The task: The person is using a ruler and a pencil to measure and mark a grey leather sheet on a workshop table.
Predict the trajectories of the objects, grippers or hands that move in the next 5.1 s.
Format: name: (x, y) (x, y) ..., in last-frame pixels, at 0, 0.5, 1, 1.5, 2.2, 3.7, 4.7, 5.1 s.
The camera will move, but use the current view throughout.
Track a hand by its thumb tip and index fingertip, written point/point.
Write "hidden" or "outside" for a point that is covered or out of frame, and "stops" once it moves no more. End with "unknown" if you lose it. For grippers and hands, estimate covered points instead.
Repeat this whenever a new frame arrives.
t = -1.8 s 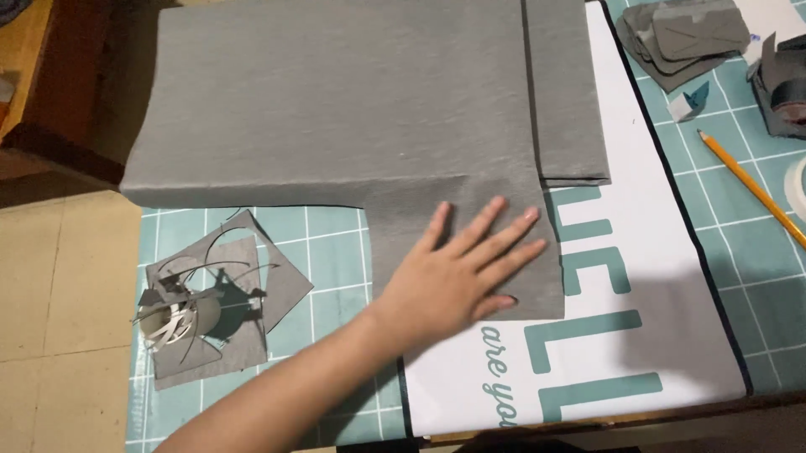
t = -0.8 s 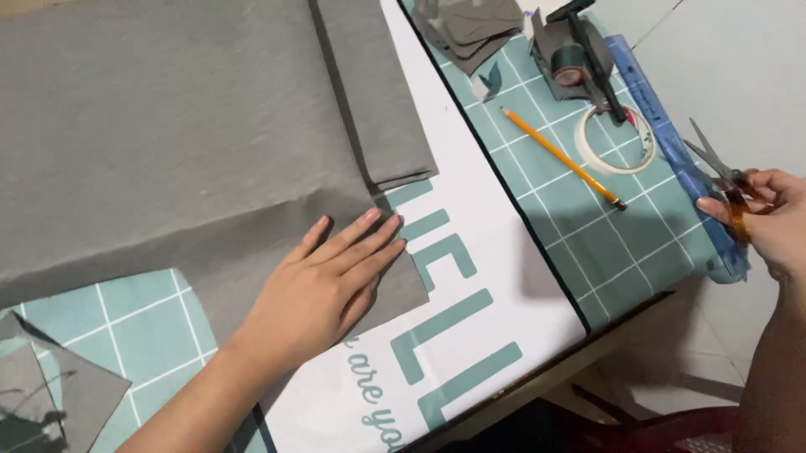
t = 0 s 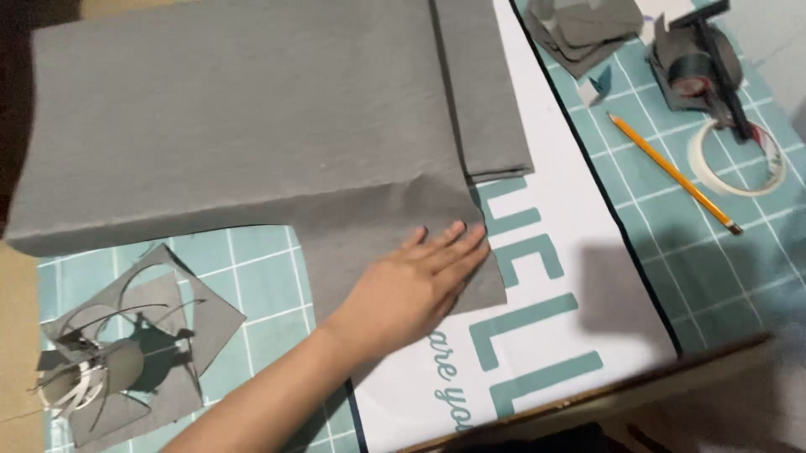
blue transparent ruler: (666, 223) (502, 270) (543, 301) (518, 292) (533, 338) (527, 315) stops
yellow pencil: (674, 172) (674, 172) (674, 172) (674, 172) (674, 172) (674, 172) (612, 61) (577, 174)
orange-handled scissors: (737, 279) (523, 353) (595, 398) (564, 368) (643, 436) (621, 193) (598, 210) (598, 210)
left hand: (464, 284)/(485, 248) (449, 267)/(462, 248) (448, 265)/(458, 211) (452, 238)/(455, 200) (531, 319)/(512, 241) (536, 319)/(490, 216) (540, 312)/(492, 213) (542, 311)/(491, 213)
right hand: (702, 270)/(747, 253) (543, 373)/(540, 341) (584, 414)/(582, 376) (556, 382)/(563, 369) (650, 413)/(635, 403) (625, 267)/(643, 227) (627, 130)/(639, 85) (526, 182)/(537, 166)

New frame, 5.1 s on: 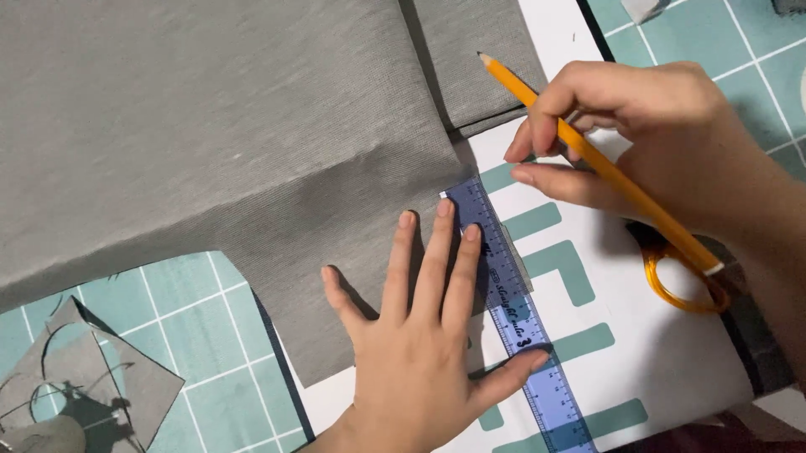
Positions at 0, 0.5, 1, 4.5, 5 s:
yellow pencil: (602, 165) (653, 139) (633, 108) hidden (715, 101)
right hand: (520, 177)/(536, 154) (511, 151)/(552, 158) (574, 42)/(580, 121) unknown

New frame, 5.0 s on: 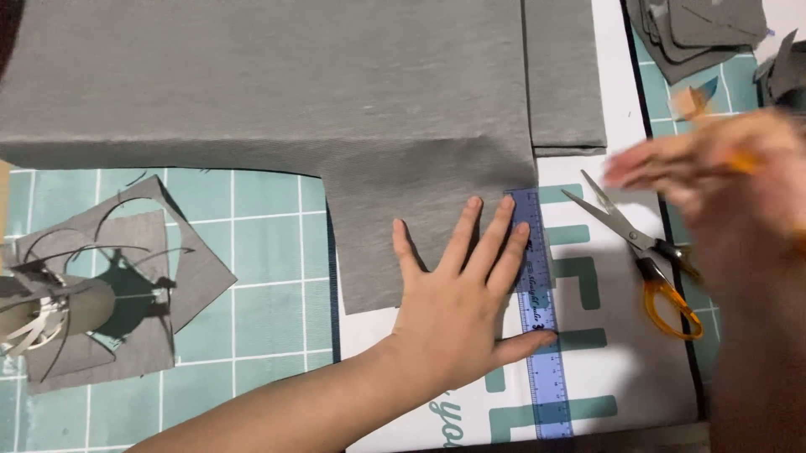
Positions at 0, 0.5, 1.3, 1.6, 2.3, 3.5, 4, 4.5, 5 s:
blue transparent ruler: (543, 342) (543, 342) (543, 342) (543, 342) (543, 342) (546, 345) (567, 342) (530, 285) (524, 295)
yellow pencil: (746, 164) (692, 230) (694, 224) (683, 233) (680, 234) (581, 270) (560, 284) (568, 218) (561, 237)
left hand: (555, 339)/(524, 224) (555, 340)/(523, 225) (560, 338)/(525, 222) (561, 337)/(526, 221) (561, 328)/(523, 216) (557, 290)/(530, 189) (504, 242)/(507, 171) (502, 246)/(497, 174) (527, 269)/(520, 173)
right hand: (745, 159)/(675, 158) (596, 205)/(623, 211) (598, 192)/(610, 196) (583, 209)/(600, 201) (575, 209)/(605, 213) (533, 269)/(557, 215) (528, 263)/(566, 228) (522, 197)/(557, 166) (519, 215)/(549, 181)

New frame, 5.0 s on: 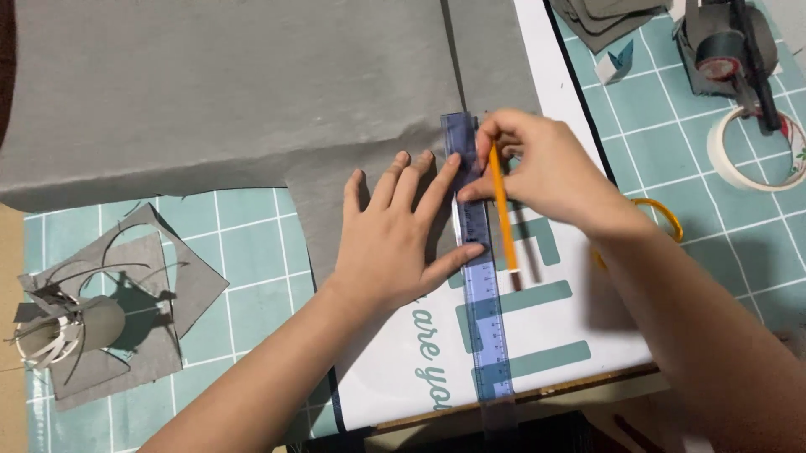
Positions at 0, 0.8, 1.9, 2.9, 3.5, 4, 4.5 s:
blue transparent ruler: (480, 271) (485, 275) (547, 248) (461, 220) (456, 243) (453, 237) (457, 232)
yellow pencil: (502, 211) (523, 352) (653, 328) (512, 229) (537, 273) (673, 281) (627, 282)
left hand: (475, 245)/(455, 159) (488, 258)/(452, 166) (452, 340)/(436, 272) (440, 325)/(418, 259) (443, 329)/(412, 256) (436, 329)/(406, 260) (444, 323)/(411, 255)
right hand: (462, 198)/(483, 163) (485, 317)/(517, 303) (611, 280)/(647, 281) (490, 197)/(504, 198) (526, 267)/(538, 239) (632, 263)/(687, 242) (597, 241)/(616, 191)

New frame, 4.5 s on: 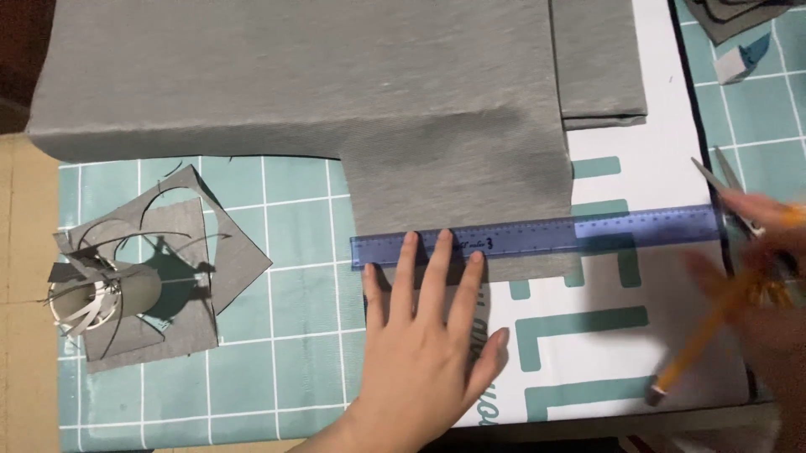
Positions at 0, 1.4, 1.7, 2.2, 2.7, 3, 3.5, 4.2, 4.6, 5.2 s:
blue transparent ruler: (535, 238) (515, 214) (514, 216) (511, 213) (514, 230) (530, 272) (288, 341) (324, 381) (317, 348) (323, 324)
yellow pencil: (718, 315) (661, 271) (663, 270) (658, 262) (663, 274) (666, 312) (637, 399) (527, 377) (493, 389) (418, 423)
orange-handled scissors: (753, 229) hidden hidden hidden hidden (728, 228) stops
left hand: (508, 335)/(479, 256) (500, 307)/(479, 236) (501, 307)/(480, 237) (502, 308)/(482, 238) (500, 310)/(462, 231) (416, 337)/(384, 357) (53, 352)/(37, 339) (325, 257)/(323, 266) (302, 232)/(301, 243) (269, 236)/(282, 227)
right hand: (686, 263)/(722, 210) (621, 223)/(660, 215) (624, 223)/(656, 218) (620, 223)/(652, 213) (611, 249)/(639, 223) (619, 289)/(664, 277) (576, 399)/(604, 366) (484, 332)/(497, 318) (444, 346)/(461, 335) (360, 406)/(391, 393)

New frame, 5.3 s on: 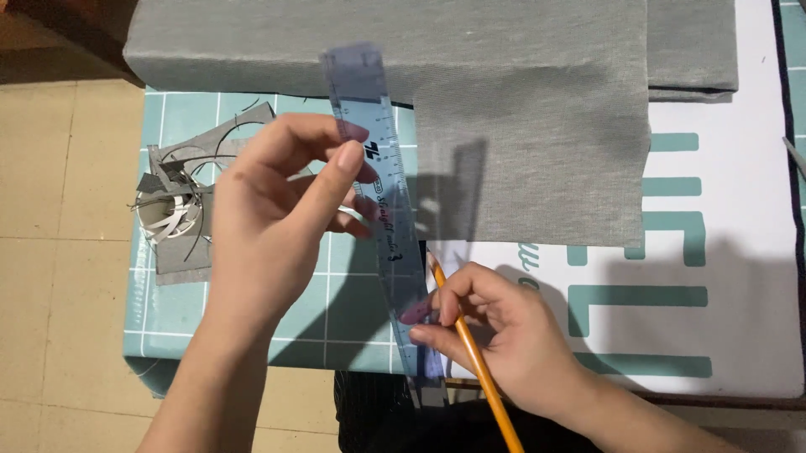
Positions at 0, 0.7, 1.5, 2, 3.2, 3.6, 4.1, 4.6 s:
blue transparent ruler: (395, 245) (360, 296) (368, 312) (370, 316) (378, 296) stops
yellow pencil: (476, 359) (593, 344) (681, 338) (607, 315) (557, 215) (549, 208) (545, 209) (542, 211)
left hand: (355, 151)/(359, 145) (361, 203)/(366, 183) (371, 216)/(372, 199) (371, 217)/(373, 200) (398, 275)/(387, 198) stops
right hand: (416, 338)/(451, 325) (529, 293)/(562, 270) (609, 273)/(637, 271) (572, 280)/(601, 268) (434, 195)/(435, 209) (432, 191)/(455, 219) (427, 193)/(455, 220) (426, 198)/(455, 225)

